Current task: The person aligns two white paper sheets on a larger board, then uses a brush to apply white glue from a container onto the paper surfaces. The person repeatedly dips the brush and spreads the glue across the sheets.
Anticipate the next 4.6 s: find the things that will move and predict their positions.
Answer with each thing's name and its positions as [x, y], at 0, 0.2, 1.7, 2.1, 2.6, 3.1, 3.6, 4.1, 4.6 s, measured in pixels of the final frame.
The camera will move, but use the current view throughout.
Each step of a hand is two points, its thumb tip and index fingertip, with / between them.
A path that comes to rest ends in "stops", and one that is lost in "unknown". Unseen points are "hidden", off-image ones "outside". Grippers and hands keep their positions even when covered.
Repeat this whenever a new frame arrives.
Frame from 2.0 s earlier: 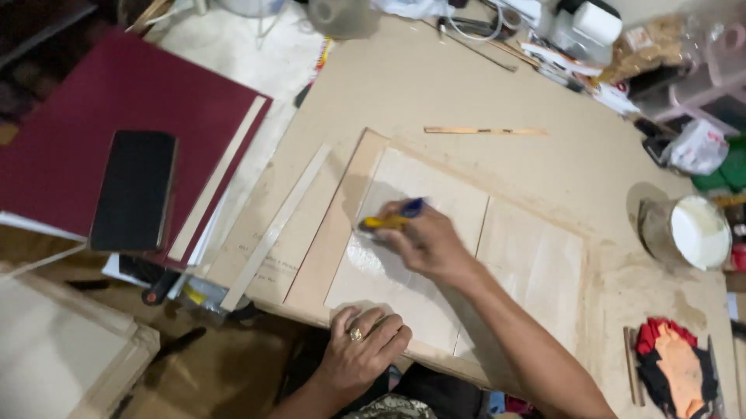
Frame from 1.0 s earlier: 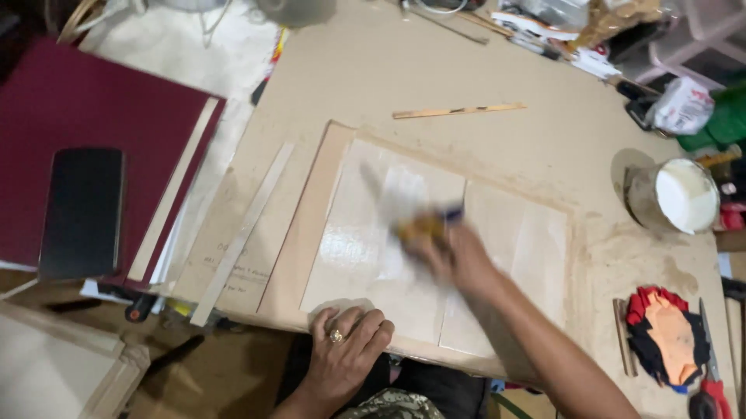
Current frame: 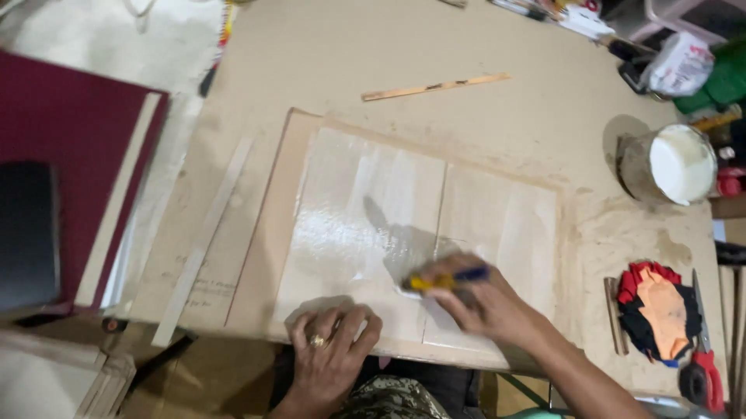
yellow and blue glue brush: [441, 280] [450, 157] [394, 194] [486, 118] [422, 349] [419, 367] [418, 363] [440, 344] [388, 288]
left hand: [356, 315]/[372, 318] [354, 315]/[370, 319] [356, 314]/[373, 317] [363, 323]/[375, 313] [367, 362]/[370, 312] [360, 192]/[364, 196] [348, 187]/[369, 195] [355, 182]/[376, 191] [362, 176]/[372, 194]
right hand: [430, 281]/[425, 283] [438, 173]/[433, 179] [380, 204]/[377, 201] [458, 143]/[456, 133] [416, 339]/[404, 333] [417, 356]/[406, 356] [409, 361]/[402, 358] [429, 349]/[425, 334] [361, 310]/[357, 299]

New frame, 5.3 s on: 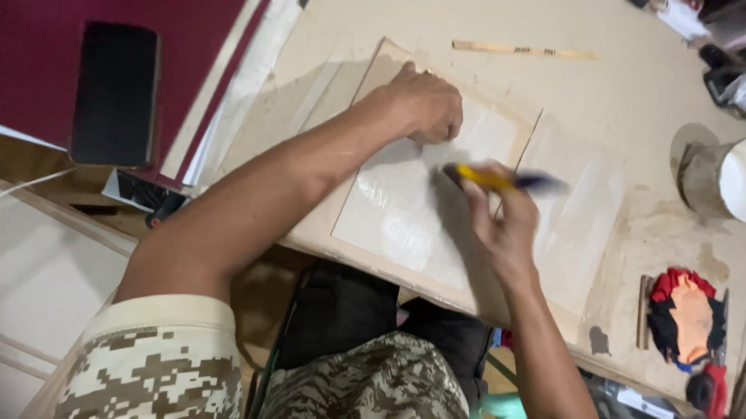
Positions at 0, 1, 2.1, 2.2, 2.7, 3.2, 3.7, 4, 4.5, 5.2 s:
yellow and blue glue brush: [495, 179] [379, 203] [379, 208] [396, 163] [385, 186] [394, 239] [466, 304] [538, 309] [739, 237] outside
left hand: [432, 130]/[448, 146] [445, 130]/[442, 128] [446, 137]/[442, 124] [444, 139]/[443, 125] [432, 123]/[432, 138] [433, 122]/[442, 146] [440, 133]/[435, 118] [434, 171]/[432, 147] [432, 198]/[438, 135] [439, 204]/[444, 130]
right hand: [472, 199]/[473, 192] [381, 213]/[377, 220] [353, 218]/[378, 247] [384, 170]/[402, 179] [387, 193]/[385, 186] [392, 238]/[388, 233] [442, 295]/[431, 287] [504, 300]/[494, 293] [733, 241]/[707, 238] [629, 250]/[618, 236]

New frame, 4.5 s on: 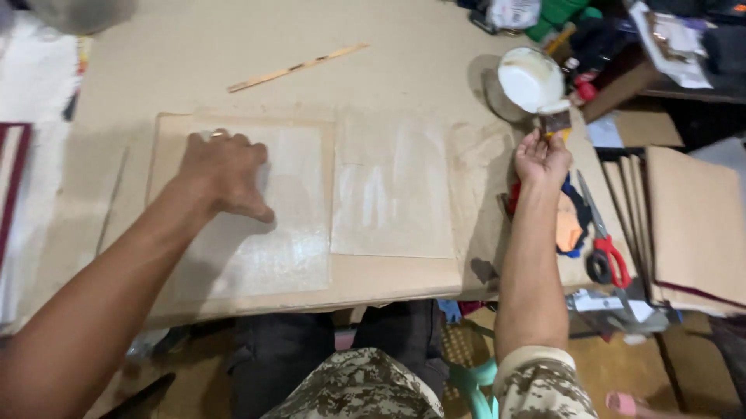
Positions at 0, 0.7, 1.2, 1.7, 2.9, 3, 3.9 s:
yellow and blue glue brush: [556, 126] [544, 140] stops
white paper sheet: [392, 184] [396, 184] [413, 139] [424, 194] [392, 202] [391, 200] [386, 211]
right hand: [564, 130]/[550, 137] [470, 179]/[465, 171] [492, 136]/[493, 127] [497, 189]/[510, 155] [437, 194]/[453, 181] [436, 193]/[450, 180] [429, 205]/[443, 193]

